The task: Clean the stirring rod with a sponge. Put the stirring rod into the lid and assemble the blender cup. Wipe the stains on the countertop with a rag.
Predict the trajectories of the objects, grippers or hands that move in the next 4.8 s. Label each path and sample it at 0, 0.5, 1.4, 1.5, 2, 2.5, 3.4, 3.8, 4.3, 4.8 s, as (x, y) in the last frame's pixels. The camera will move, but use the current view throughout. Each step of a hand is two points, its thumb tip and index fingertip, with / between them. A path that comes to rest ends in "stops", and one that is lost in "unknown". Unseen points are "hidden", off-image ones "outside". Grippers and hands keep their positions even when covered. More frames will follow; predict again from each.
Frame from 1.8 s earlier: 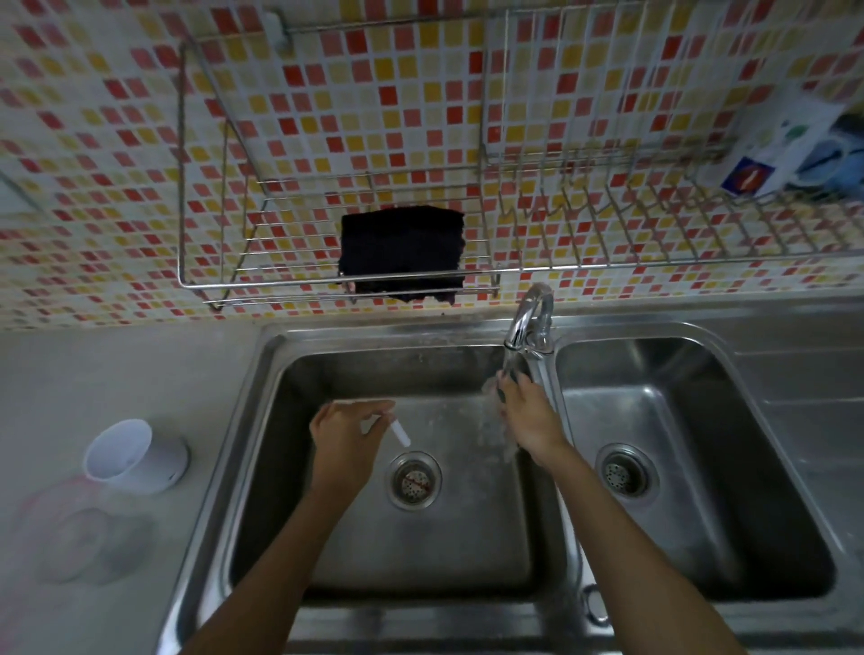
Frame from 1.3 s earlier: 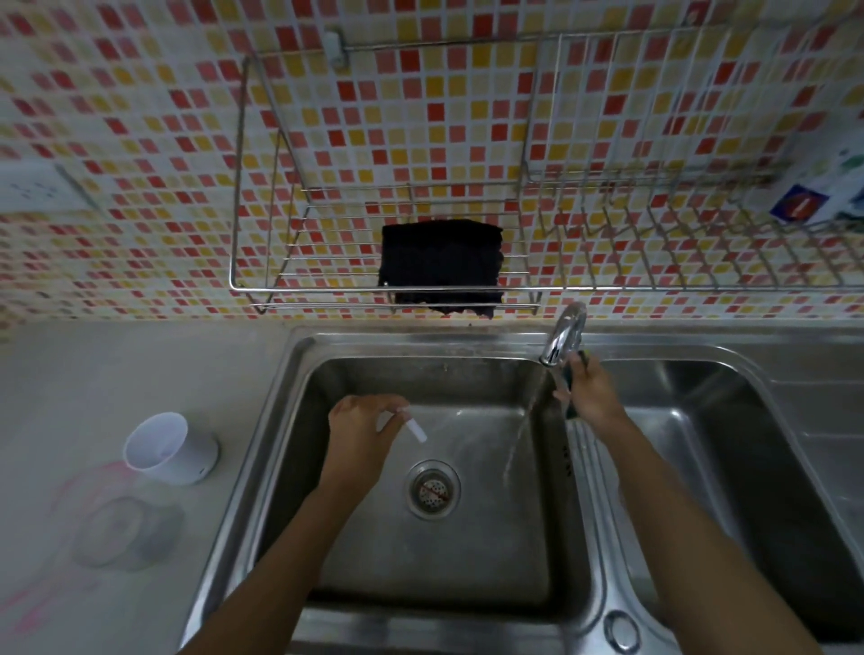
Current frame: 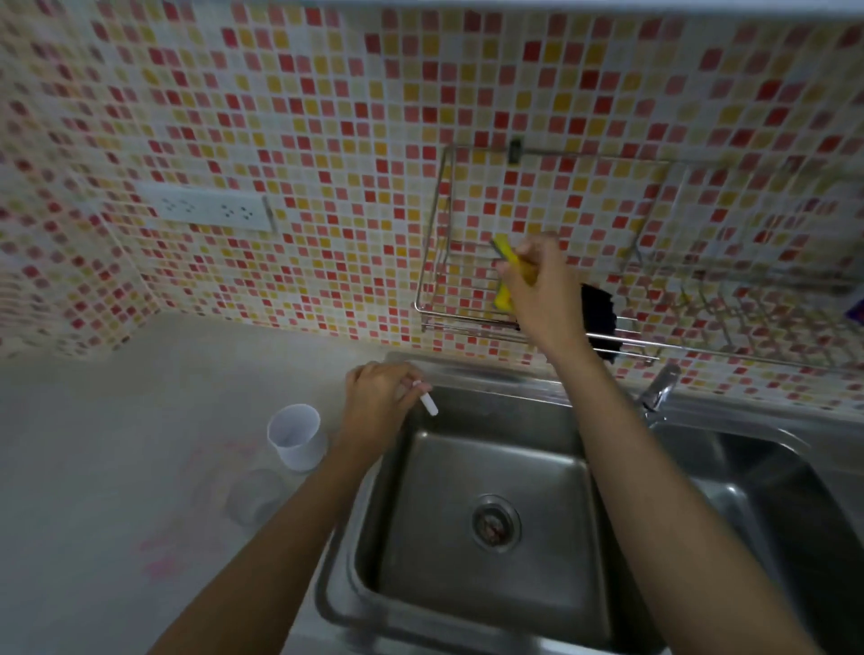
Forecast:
small white stirring rod: (427, 401) (353, 392) (288, 428) (285, 429) (295, 431) hidden hidden hidden hidden hidden
yellow sponge: (510, 274) (473, 306) stops
white blender lid: (297, 436) (297, 436) (300, 434) (300, 434) (298, 433) (284, 471) (252, 485) stops
clear blender cup: (257, 498) (257, 498) (257, 498) (257, 498) (257, 498) (251, 500) (246, 511) (246, 514) hidden hidden
left hand: (422, 379)/(421, 377) (350, 376)/(348, 373) (283, 413)/(286, 414) (283, 414)/(285, 412) (255, 431)/(269, 402) (268, 528)/(249, 476) (276, 517)/(256, 473) (274, 525)/(258, 481) (245, 443)/(217, 398) (472, 335)/(459, 278)
right hand: (501, 260)/(514, 254) (462, 283)/(470, 307) (272, 463)/(308, 416) (274, 461)/(311, 415) (278, 465)/(311, 417) (292, 501)/(286, 432) (252, 463)/(260, 451) (254, 466)/(260, 451) (321, 453)/(363, 402) (508, 287)/(531, 253)

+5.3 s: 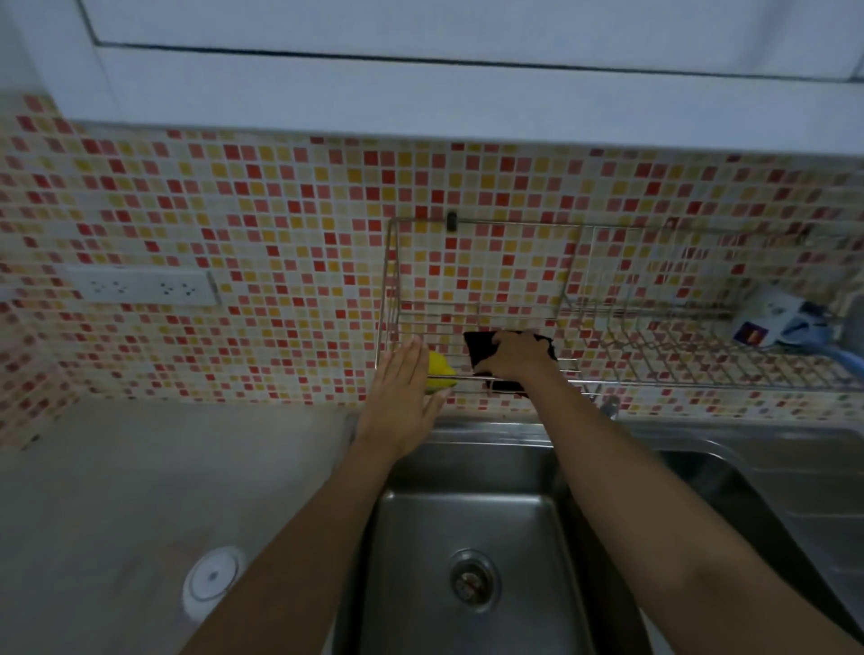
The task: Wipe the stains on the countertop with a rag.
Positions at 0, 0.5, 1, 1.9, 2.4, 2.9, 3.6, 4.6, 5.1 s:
white blender lid: (215, 581) (215, 581) (216, 582) outside outside outside outside outside outside
black rag: (506, 358) (521, 311) (350, 522) (148, 596) (118, 603) outside outside (275, 453) (150, 618)
left hand: (448, 386)/(425, 340) (378, 445)/(346, 391) (250, 600)/(194, 542) (25, 556)/outside outside (8, 533)/outside outside (32, 509)/outside (33, 505)/outside
right hand: (462, 371)/(493, 342) (524, 309)/(524, 304) (338, 514)/(335, 514) (87, 614)/(101, 575) (47, 621)/(57, 586) outside outside (210, 458)/(236, 437) (85, 639)/(92, 601)

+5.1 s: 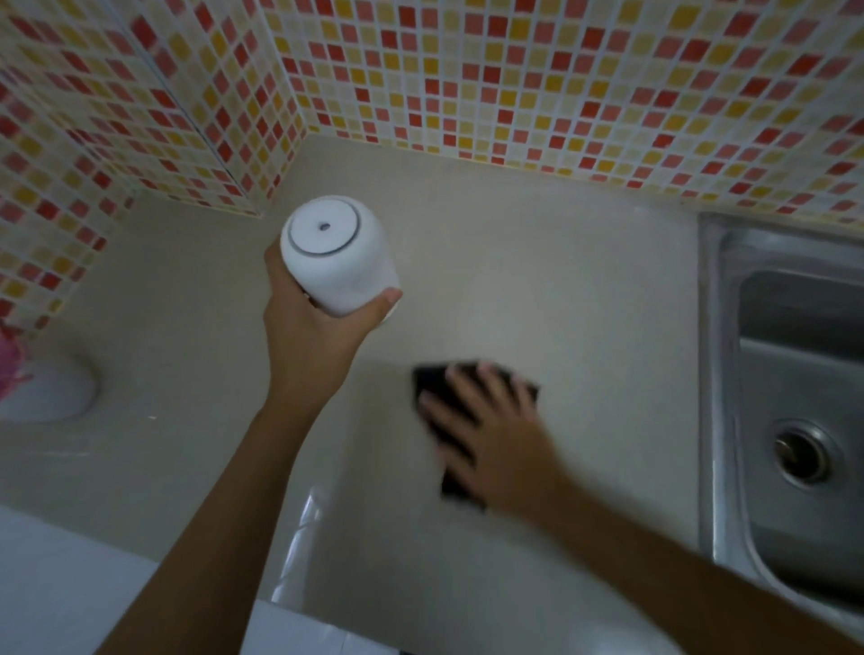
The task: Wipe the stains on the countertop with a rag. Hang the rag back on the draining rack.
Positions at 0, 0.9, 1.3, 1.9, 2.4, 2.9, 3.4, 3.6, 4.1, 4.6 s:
white blender lid: (337, 251) (486, 311) (509, 348) stops
black rag: (470, 421) (632, 374) (627, 395) (626, 455) (747, 476) outside outside outside outside outside
left hand: (395, 291)/(301, 223) (533, 356)/(464, 278) (550, 389)/(491, 314) (585, 484)/(598, 470) (715, 392)/(710, 385) outside unknown
right hand: (443, 444)/(429, 402) (593, 377)/(598, 335) (587, 398)/(597, 355) (658, 444)/(672, 424) (818, 458)/(834, 457) outside outside outside outside outside

